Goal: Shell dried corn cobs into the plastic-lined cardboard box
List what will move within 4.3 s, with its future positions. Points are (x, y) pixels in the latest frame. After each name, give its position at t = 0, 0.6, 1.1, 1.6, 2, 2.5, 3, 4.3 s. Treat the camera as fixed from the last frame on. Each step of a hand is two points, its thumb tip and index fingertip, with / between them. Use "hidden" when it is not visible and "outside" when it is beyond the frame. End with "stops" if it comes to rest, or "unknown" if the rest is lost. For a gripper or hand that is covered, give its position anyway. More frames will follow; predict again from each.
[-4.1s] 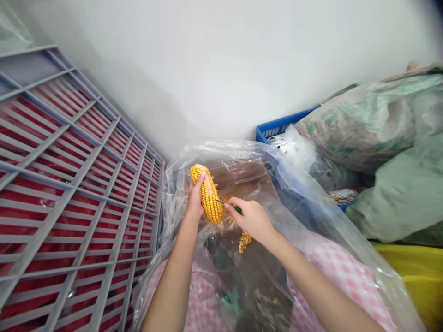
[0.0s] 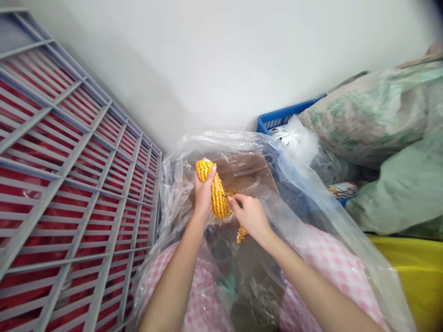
yellow dried corn cob: (215, 189) (204, 186) (207, 185) (207, 185) (213, 184) (223, 180) (210, 186) (201, 184)
left hand: (214, 170)/(210, 168) (199, 165)/(196, 166) (206, 166)/(199, 164) (208, 167)/(200, 163) (224, 174)/(211, 165) (231, 178)/(212, 165) (215, 171)/(205, 166) (195, 164)/(192, 165)
right hand: (230, 198)/(230, 209) (228, 198)/(231, 209) (227, 199)/(230, 210) (228, 198)/(230, 209) (231, 202)/(232, 211) (231, 202)/(231, 209) (226, 202)/(228, 211) (223, 198)/(223, 203)

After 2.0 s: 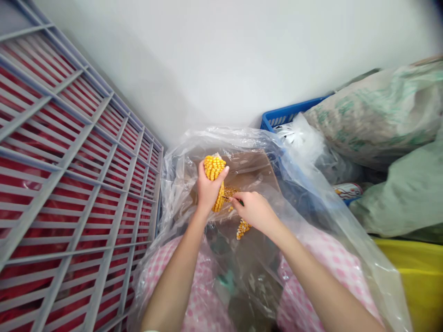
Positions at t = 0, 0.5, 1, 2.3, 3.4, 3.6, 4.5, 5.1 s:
yellow dried corn cob: (216, 181) (226, 177) (212, 182) (203, 181) (214, 183) stops
small green-handled screwdriver: (236, 200) (234, 201) (232, 202) (233, 198) (233, 192) stops
left hand: (227, 171)/(214, 161) (234, 176)/(215, 161) (218, 168)/(208, 162) (198, 160)/(195, 160) (212, 163)/(210, 161) stops
right hand: (233, 199)/(234, 208) (233, 199)/(233, 206) (228, 200)/(230, 208) (226, 195)/(225, 200) (219, 191)/(223, 187) (220, 191)/(222, 188) (221, 188)/(221, 189) (224, 184)/(227, 189)

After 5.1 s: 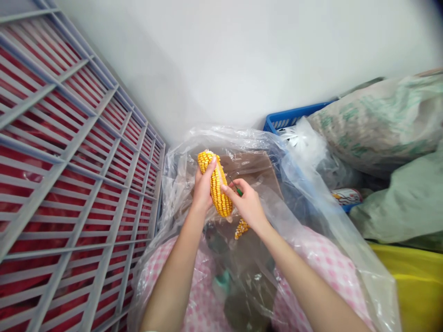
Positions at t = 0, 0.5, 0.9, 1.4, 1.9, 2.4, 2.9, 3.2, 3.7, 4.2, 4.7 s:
yellow dried corn cob: (217, 184) (206, 180) (207, 179) (213, 177) (212, 177) (218, 181) (215, 186) (210, 182) (208, 179) (214, 177) (212, 181)
small green-handled screwdriver: (238, 191) (240, 194) (238, 199) (240, 199) (240, 199) (237, 201) (242, 195) (242, 196) (240, 197) (238, 199) (232, 198)
left hand: (216, 161)/(216, 161) (203, 156)/(205, 159) (208, 158)/(205, 156) (221, 163)/(211, 157) (220, 164)/(211, 157) (225, 168)/(216, 161) (207, 163)/(208, 165) (203, 160)/(203, 163) (206, 161)/(200, 160) (223, 165)/(208, 158) (213, 164)/(207, 163)
right hand: (229, 184)/(231, 189) (230, 191)/(226, 196) (229, 197)/(228, 201) (231, 197)/(232, 205) (232, 197)/(234, 207) (231, 199)/(232, 209) (235, 189)/(236, 201) (234, 192)/(235, 201) (233, 196)/(233, 204) (235, 198)/(235, 206) (237, 191)/(239, 198)

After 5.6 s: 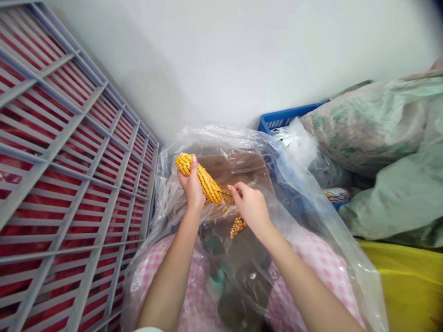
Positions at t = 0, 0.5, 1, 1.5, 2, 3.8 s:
left hand: (194, 160)/(190, 161) (208, 164)/(198, 160) (190, 168)/(198, 169) (182, 165)/(186, 167) (180, 167)/(189, 168) (185, 174)/(198, 173)

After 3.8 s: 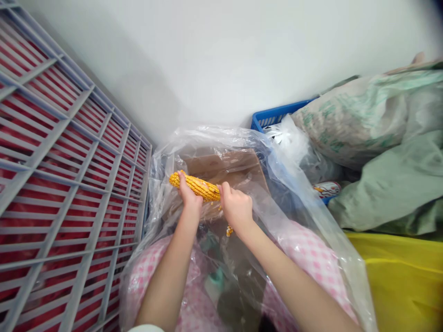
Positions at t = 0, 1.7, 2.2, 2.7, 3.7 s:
yellow dried corn cob: (197, 186) (214, 201) (193, 203) (183, 203) (187, 197)
clear plastic liner sheet: (239, 229) (239, 229) (239, 229) (239, 229) (213, 213)
left hand: (178, 176)/(191, 174) (213, 178)/(219, 178) (183, 177)/(201, 173) (171, 175)/(192, 170) (179, 169)/(194, 168)
right hand: (218, 190)/(222, 195) (223, 184)/(225, 180) unknown

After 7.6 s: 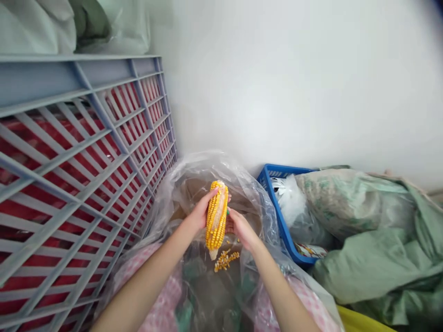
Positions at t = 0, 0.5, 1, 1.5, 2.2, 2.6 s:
yellow dried corn cob: (217, 217) (227, 226) (228, 226) (225, 227) (222, 221) (220, 214)
small green-handled screwdriver: (228, 212) (248, 212) (244, 209) (246, 209) (235, 214) (233, 202)
left hand: (218, 190)/(227, 193) (232, 205)/(236, 206) (233, 204)/(237, 206) (233, 203)/(238, 208) (228, 196)/(236, 201) (220, 188)/(226, 193)
right hand: (226, 208)/(220, 214) (241, 208)/(240, 199) (242, 209)/(239, 206) (241, 211)/(240, 206) (241, 206)/(243, 203) (236, 201)/(234, 197)

